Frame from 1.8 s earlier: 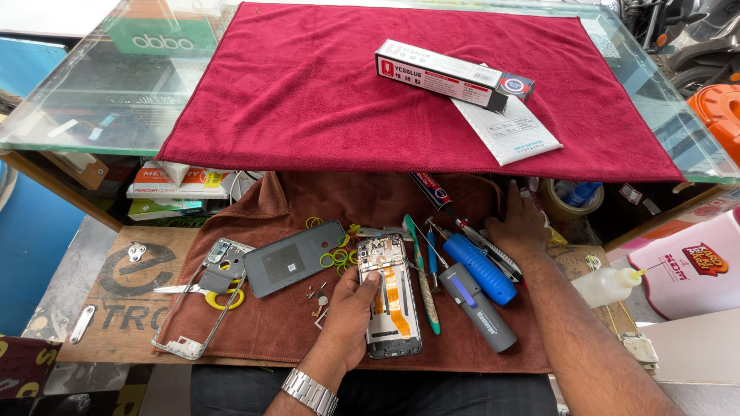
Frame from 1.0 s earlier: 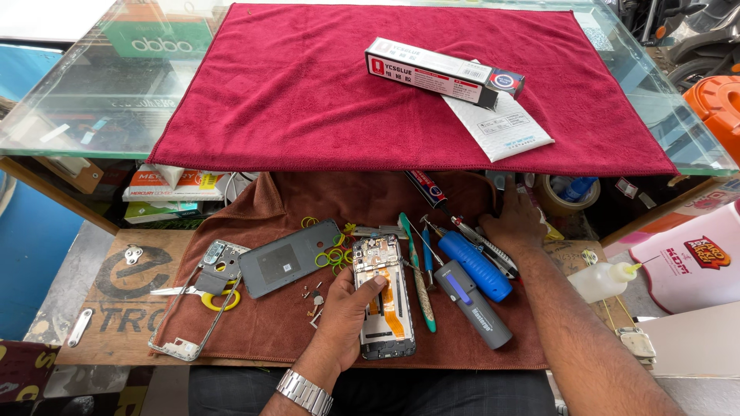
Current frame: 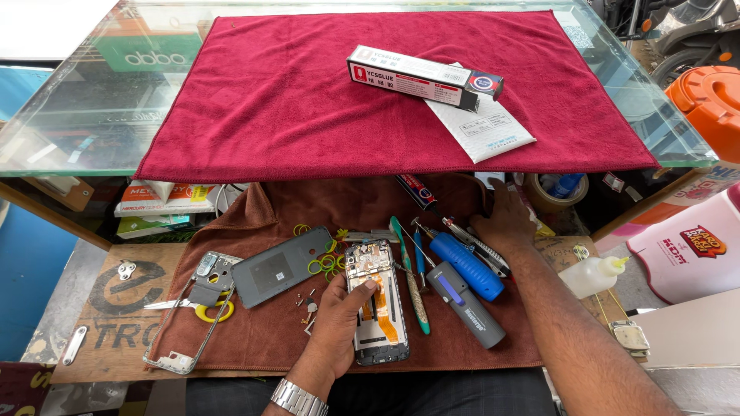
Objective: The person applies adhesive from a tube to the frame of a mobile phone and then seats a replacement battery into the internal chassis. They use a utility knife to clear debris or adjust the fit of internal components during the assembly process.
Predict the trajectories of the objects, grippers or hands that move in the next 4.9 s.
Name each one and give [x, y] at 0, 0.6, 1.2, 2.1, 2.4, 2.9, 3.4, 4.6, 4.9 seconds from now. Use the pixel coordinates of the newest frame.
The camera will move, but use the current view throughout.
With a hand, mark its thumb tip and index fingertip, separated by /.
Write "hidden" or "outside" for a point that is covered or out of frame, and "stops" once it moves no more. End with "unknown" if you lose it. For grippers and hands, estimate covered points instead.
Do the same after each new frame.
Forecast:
left hand: [373, 283]/[369, 275] [372, 283]/[369, 276] [371, 283]/[368, 276] [371, 283]/[369, 275] [371, 279]/[371, 271] [384, 274]/[388, 269] [379, 274]/[381, 270] [381, 277]/[379, 270] [368, 279]/[372, 261]
right hand: [472, 222]/[495, 181] [470, 225]/[499, 175] [470, 224]/[496, 177] [470, 222]/[491, 179] [470, 223]/[493, 178] [475, 181]/[503, 155] [469, 184]/[506, 149] [471, 179]/[506, 156] [496, 173]/[505, 170]

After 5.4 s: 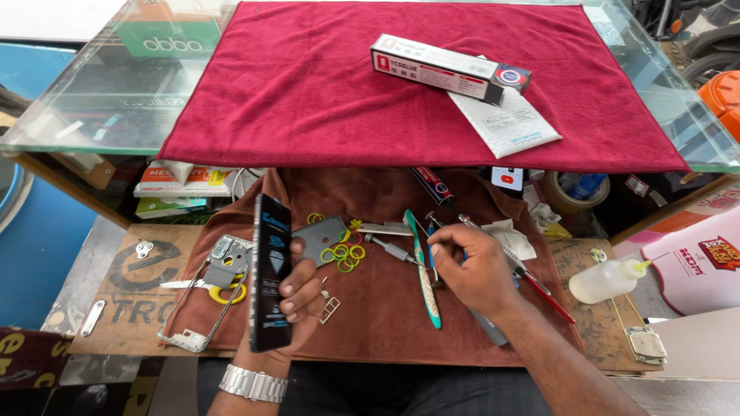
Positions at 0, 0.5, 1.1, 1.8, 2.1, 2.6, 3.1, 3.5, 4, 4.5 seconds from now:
opened phone chassis with circuit board: [272, 273] [276, 287] [373, 286] [373, 288] [372, 285] [371, 284] [366, 287] [360, 280] stops
white and yellow phone battery: hidden hidden [438, 244] [427, 269] [427, 252] [434, 270] [425, 270] [369, 299] stops
left hand: [268, 254]/[296, 251] [250, 264]/[281, 257] [329, 256]/[384, 252] [328, 257]/[379, 255] [321, 256]/[381, 248] [314, 257]/[383, 252] [309, 262]/[377, 252] [312, 261]/[373, 252] [318, 261]/[371, 250] [318, 261]/[373, 252]
right hand: [435, 248]/[431, 242] [386, 234]/[379, 221] [465, 246]/[450, 230] [445, 270]/[447, 236] [446, 261]/[441, 253] [463, 283]/[414, 273] [424, 306]/[413, 246] [367, 328]/[382, 260] [366, 329]/[373, 261] [366, 329]/[375, 262]

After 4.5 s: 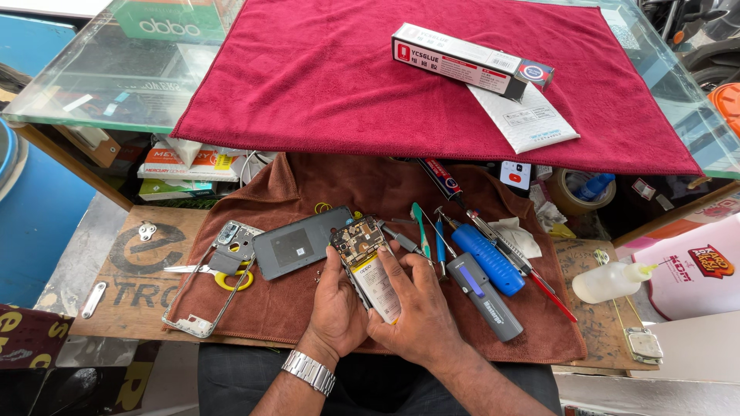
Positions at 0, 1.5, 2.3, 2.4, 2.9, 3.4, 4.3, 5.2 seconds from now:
opened phone chassis with circuit board: [371, 266] [380, 273] [391, 279] [392, 279] [393, 283] [354, 262] [313, 271] [390, 272]
white and yellow phone battery: [378, 288] [384, 284] [393, 291] [394, 291] [395, 296] [358, 275] [318, 282] [398, 285]
silver phone mid-frame: [214, 277] [214, 277] [214, 277] [214, 277] [214, 277] [214, 277] [214, 277] [225, 255]
left hand: [328, 247]/[383, 240] [373, 260]/[379, 245] [391, 273]/[392, 252] [392, 275]/[394, 253] [393, 282]/[396, 260] [347, 263]/[354, 238] [322, 264]/[313, 246] [250, 279]/[205, 227]
right hand: [373, 317]/[384, 251] [393, 283]/[401, 243] [400, 280]/[403, 260] [400, 276]/[393, 256] [404, 257]/[392, 258] [410, 256]/[396, 246] [399, 267]/[411, 235] [385, 312]/[416, 259]

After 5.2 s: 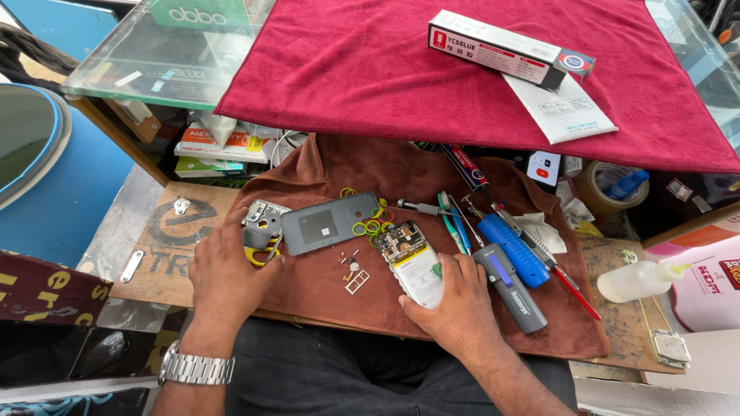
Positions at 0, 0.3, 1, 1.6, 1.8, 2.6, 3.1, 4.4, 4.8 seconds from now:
opened phone chassis with circuit board: [414, 265] [413, 267] [432, 263] [422, 266] [421, 267] [435, 277] stops
white and yellow phone battery: [421, 277] [420, 280] [438, 272] [428, 280] [427, 281] [439, 286] stops
small round fingerprint sensor with flex cable: [354, 268] [354, 268] [354, 268] [354, 268] [359, 269] [413, 243] [407, 248] stops
left hand: [278, 262]/[239, 209] [277, 262]/[227, 203] [272, 242]/[206, 205] [353, 278]/[349, 267] [353, 281]/[349, 274] [395, 272]/[394, 245] [392, 271]/[392, 265] [397, 276]/[397, 260] [392, 272]/[396, 250]
right hand: [406, 303]/[440, 253] [404, 304]/[446, 246] [421, 288]/[453, 247] [407, 307]/[439, 257] [406, 308]/[437, 257] [421, 247]/[414, 244] [413, 246]/[406, 250] [410, 249]/[411, 248] [411, 248]/[413, 248]

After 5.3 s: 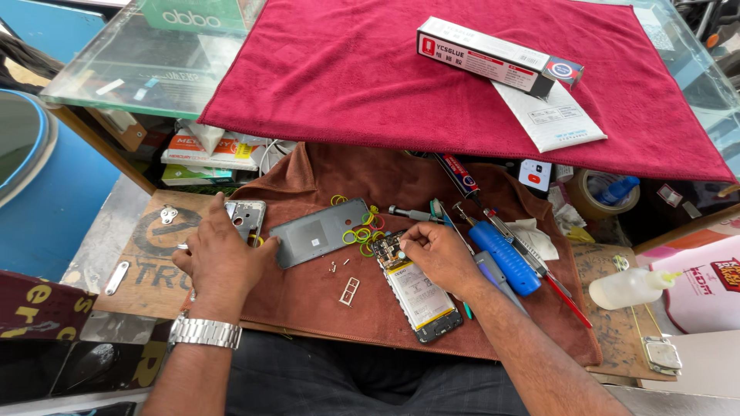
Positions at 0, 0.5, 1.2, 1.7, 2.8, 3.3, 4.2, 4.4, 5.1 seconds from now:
silver phone mid-frame: [239, 231] [231, 238] [335, 259] [298, 292] [398, 294] [354, 244] [369, 284] stops
left hand: [277, 244]/[212, 193] [261, 227]/[194, 184] [309, 210]/[316, 201] [254, 235]/[272, 210] [366, 300]/[377, 265] [387, 281]/[372, 265] [389, 311]/[378, 247] [388, 310]/[374, 244] [391, 312]/[380, 249]
right hand: [401, 243]/[400, 246] [402, 245]/[401, 248] [391, 251]/[386, 244] [349, 266]/[350, 259] [407, 257]/[403, 250] [403, 278]/[397, 277] [397, 264]/[400, 263] [398, 264]/[399, 261] [390, 261]/[395, 262]

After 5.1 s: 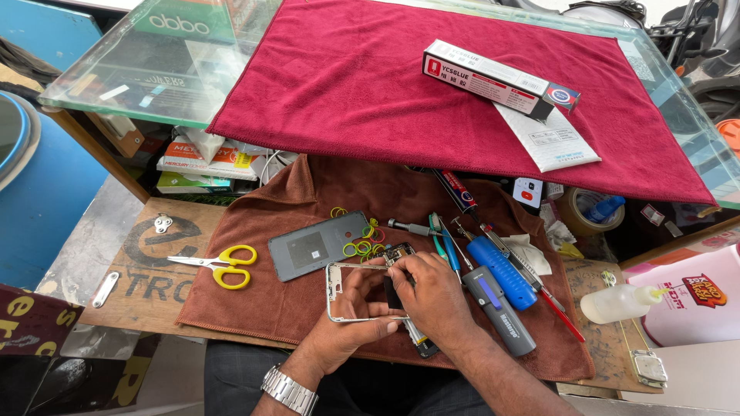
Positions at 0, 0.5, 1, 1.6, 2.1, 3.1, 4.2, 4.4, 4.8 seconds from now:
silver phone mid-frame: [370, 292] [369, 292] [369, 292] [370, 289] [367, 285] [249, 243] [254, 244] [256, 245] [280, 249]
left hand: [396, 322]/[382, 259] [394, 320]/[383, 260] [393, 321]/[384, 263] [392, 312]/[386, 265] [384, 306]/[383, 262] [244, 251]/[254, 217] [247, 251]/[260, 220] [250, 254]/[260, 220] [278, 260]/[280, 222]
right hand: [393, 271]/[397, 272] [391, 270]/[395, 270] [388, 271]/[398, 274] [387, 271]/[392, 276] [389, 263]/[391, 269] [337, 279]/[339, 276] [339, 252]/[334, 260] [344, 261]/[341, 268] [366, 245]/[363, 248]

